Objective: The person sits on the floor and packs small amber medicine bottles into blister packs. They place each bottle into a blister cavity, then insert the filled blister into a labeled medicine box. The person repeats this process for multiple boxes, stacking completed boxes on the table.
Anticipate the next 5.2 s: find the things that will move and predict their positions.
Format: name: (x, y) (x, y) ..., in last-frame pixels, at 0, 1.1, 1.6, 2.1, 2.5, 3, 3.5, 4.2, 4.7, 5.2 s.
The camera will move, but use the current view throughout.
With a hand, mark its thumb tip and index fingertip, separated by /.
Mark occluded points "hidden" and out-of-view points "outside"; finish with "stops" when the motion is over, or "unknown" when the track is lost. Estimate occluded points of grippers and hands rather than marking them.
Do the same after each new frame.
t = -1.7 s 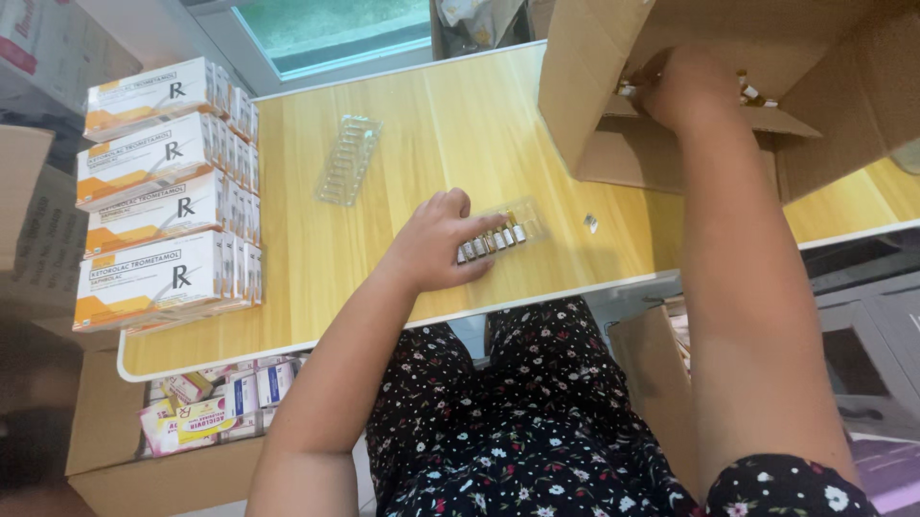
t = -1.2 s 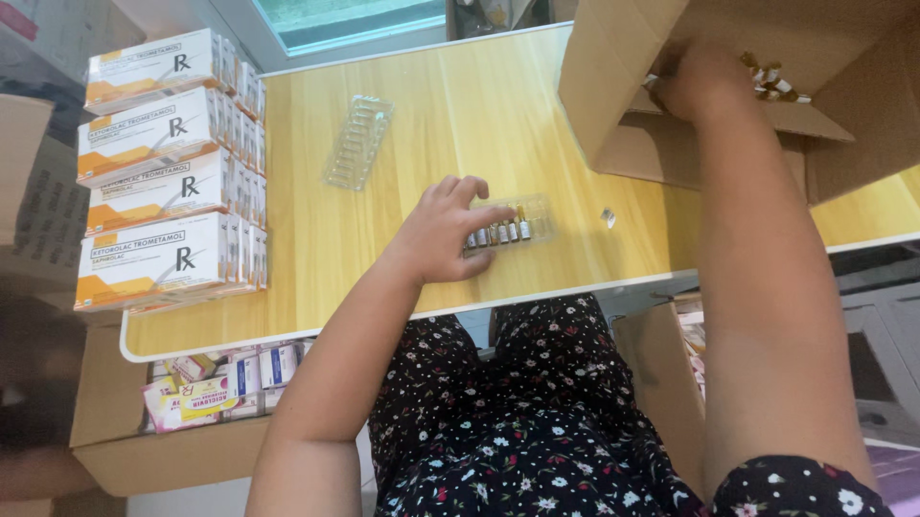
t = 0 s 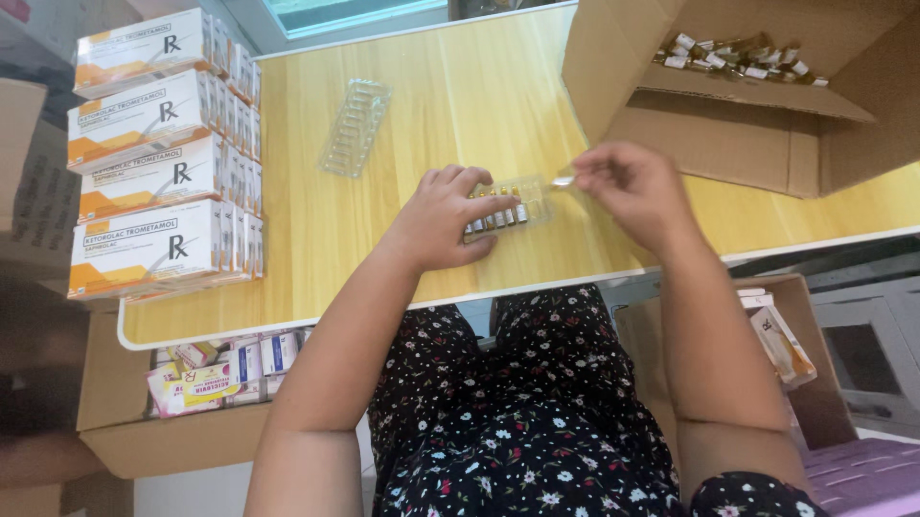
clear blister tray of amber ampoules: (499, 211) (502, 211) (495, 207) (503, 205) (507, 201) (507, 204) (507, 207) (509, 202) (518, 193) (479, 175)
amber ampoule with white label: (563, 181) (531, 198) (531, 198) (531, 198) (531, 198) (531, 198) (531, 198) (531, 198) (531, 198) hidden
amber ampoule with white label: hidden hidden hidden (778, 45) (548, 179) (530, 192) (534, 198) (540, 196) (540, 196) hidden
left hand: (487, 242)/(514, 205) (491, 239)/(517, 197) (491, 232)/(513, 191) (488, 230)/(505, 181) (486, 229)/(499, 174) (490, 229)/(500, 171) (492, 231)/(499, 169) (494, 217)/(489, 156) (407, 154)/(377, 119) (449, 168)/(412, 145)
right hand: (578, 179)/(577, 164) (606, 168)/(600, 136) (646, 30)/(679, 19) (754, 59)/(783, 60) (542, 194)/(557, 188) (534, 194)/(546, 185) (540, 200)/(546, 196) (529, 229)/(548, 198) (536, 220)/(554, 177) (494, 202)/(529, 141)

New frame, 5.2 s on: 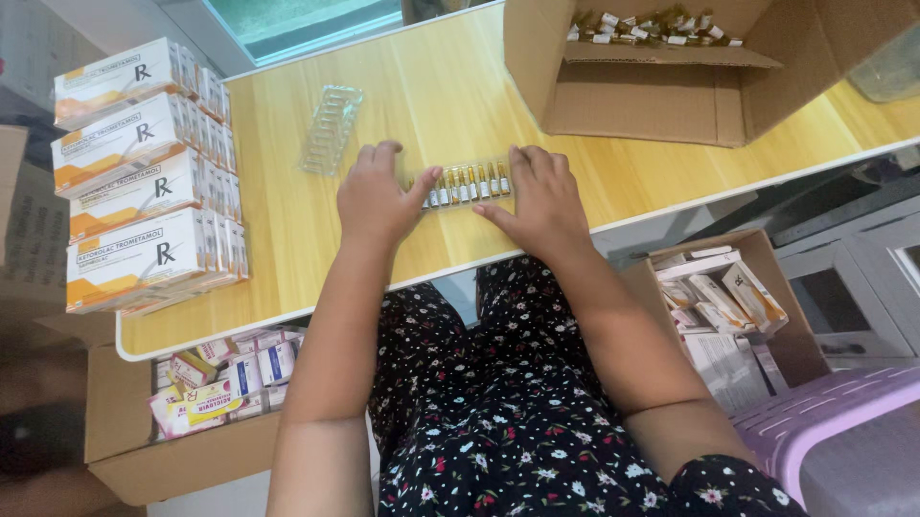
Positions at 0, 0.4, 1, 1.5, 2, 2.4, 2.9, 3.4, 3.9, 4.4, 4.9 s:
clear blister tray of amber ampoules: (463, 185) (488, 187) (483, 202) (472, 208) (514, 202) (514, 202) (514, 202) (514, 202) (514, 202) (514, 202) (554, 197)
white and orange medicine box: hidden hidden hidden hidden (890, 285) (890, 285) (818, 302) outside outside (397, 266) (451, 232)
left hand: (438, 179)/(402, 156) (471, 209)/(449, 186) (459, 212)/(432, 181) (454, 217)/(433, 193) (630, 281)/(636, 261) (717, 361)/(726, 354) (664, 334)/(674, 326) (657, 332)/(669, 320) (594, 324)/(583, 261) (391, 283)/(312, 222) (494, 265)/(436, 237)
right hand: (481, 210)/(513, 154) (512, 199)/(539, 172) (506, 206)/(528, 161) (506, 205)/(525, 158) (668, 244)/(679, 235) outside (793, 329)/(772, 324) (881, 311)/(875, 305) (804, 296)/(817, 274) (542, 252)/(555, 221) (554, 224)/(582, 180)

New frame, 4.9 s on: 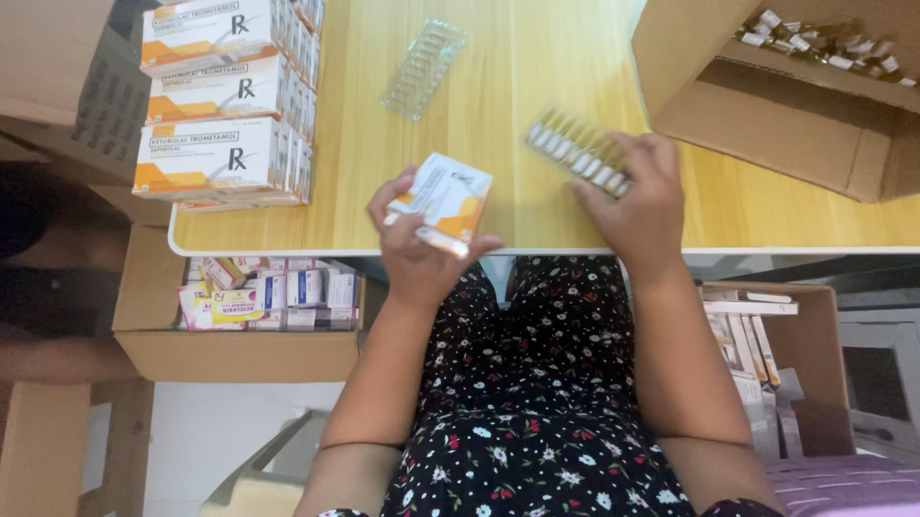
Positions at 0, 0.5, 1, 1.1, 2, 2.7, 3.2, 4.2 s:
clear blister tray of amber ampoules: (581, 152) (597, 196) (601, 242) (600, 238) (559, 216) hidden hidden hidden
white and orange medicine box: (443, 203) (531, 172) (523, 158) (520, 161) (517, 185) (537, 121) (568, 158) (568, 155)
left hand: (496, 241)/(421, 211) (522, 225)/(529, 219) (540, 239)/(541, 210) (533, 240)/(532, 186) (539, 256)/(540, 155) (578, 164)/(499, 71) (551, 181)/(509, 128) (549, 184)/(533, 142)
right hand: (573, 190)/(611, 136) (594, 237)/(641, 182) (608, 278)/(633, 234) (612, 276)/(635, 232) (555, 241)/(580, 189) (597, 139)/(622, 88) (629, 127)/(626, 127) (587, 148)/(594, 130)

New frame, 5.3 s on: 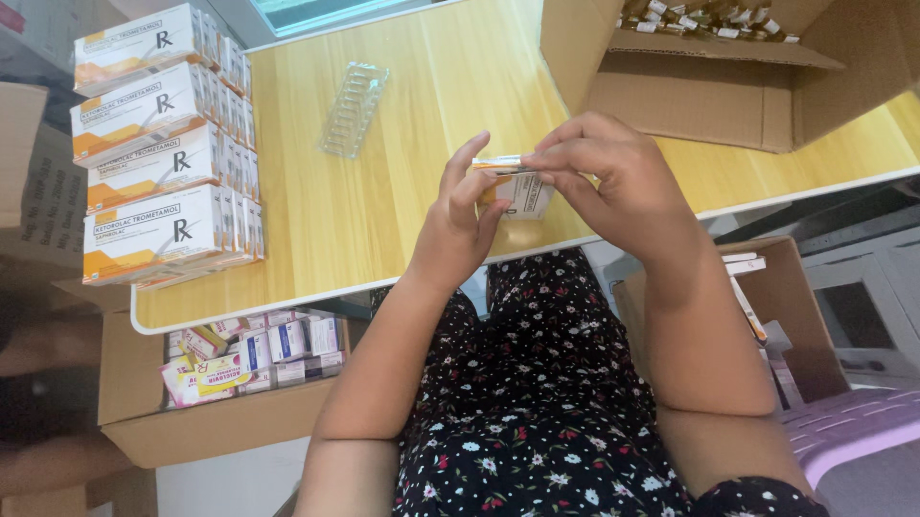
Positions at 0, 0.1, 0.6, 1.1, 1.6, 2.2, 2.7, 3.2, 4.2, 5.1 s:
white and orange medicine box: (515, 188) (513, 187) (523, 182) (529, 187) (153, 142) hidden hidden hidden hidden hidden
bunch of white and orange medicine boxes: hidden hidden hidden hidden hidden hidden hidden hidden (795, 277) (778, 229)
left hand: (508, 200)/(488, 172) (509, 200)/(486, 167) (513, 198)/(496, 157) (494, 192)/(489, 169) (85, 155)/(59, 167) (230, 230)/(188, 197) (577, 348)/(596, 313) (601, 335)/(628, 306) (657, 314)/(680, 293) (715, 249)/(712, 212)
right hand: (548, 175)/(526, 160) (547, 177)/(529, 162) (551, 163)/(562, 142) (565, 185)/(583, 160) (564, 214)/(565, 201) (584, 237)/(586, 235) (606, 237)/(630, 226) (888, 231)/outside (773, 284)/(772, 287) (749, 257)/(748, 262)

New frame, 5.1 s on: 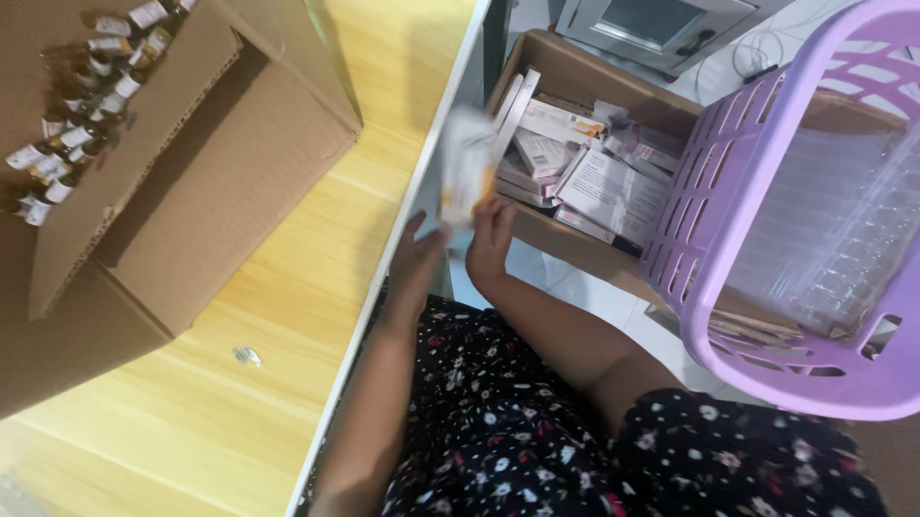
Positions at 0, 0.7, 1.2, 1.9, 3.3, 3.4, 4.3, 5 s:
bunch of white and orange medicine boxes: (467, 169) (453, 232) (450, 225) (452, 228) (453, 219) (456, 219) (439, 199) (439, 208)
left hand: (450, 245)/(417, 216) (446, 227)/(439, 211) (440, 221)/(442, 211) (441, 223)/(444, 215) (442, 224)/(427, 196) (443, 225)/(425, 195) (425, 211)/(418, 199) (404, 210)/(401, 202)
right hand: (479, 208)/(485, 211) (573, 97)/(568, 104) (571, 134)/(561, 131) (587, 117)/(571, 128) (563, 113)/(581, 91) (576, 126)/(593, 96) (470, 215)/(467, 203) (623, 122)/(596, 110)

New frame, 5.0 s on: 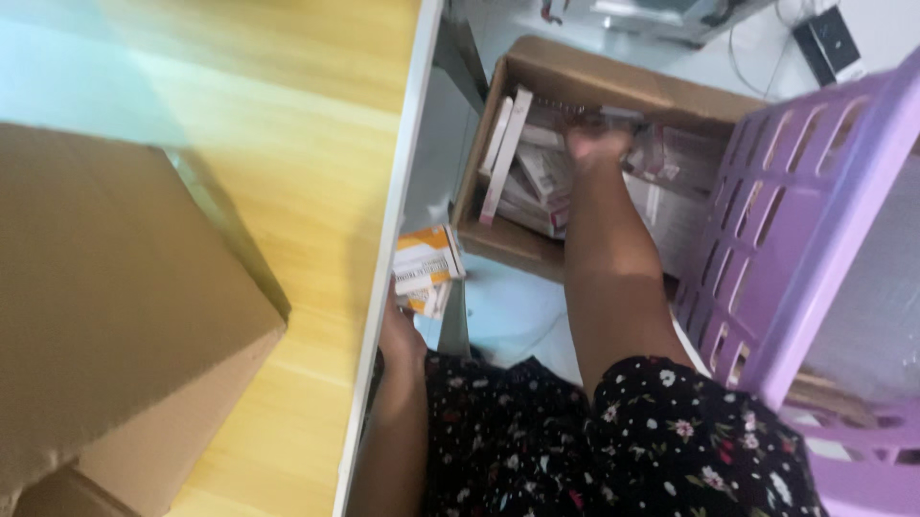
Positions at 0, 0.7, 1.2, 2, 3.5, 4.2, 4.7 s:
bunch of white and orange medicine boxes: (427, 267) (435, 273) (454, 293) outside outside outside outside
empty clear blister tray: (563, 112) (577, 113) (572, 117) outside outside hidden hidden
left hand: (388, 282)/(384, 269) (390, 289)/(383, 276) (429, 303)/(409, 280) outside outside outside outside
right hand: (630, 111)/(595, 99) (599, 89)/(594, 81) (614, 108)/(602, 100) (483, 453)/(473, 400) outside outside outside

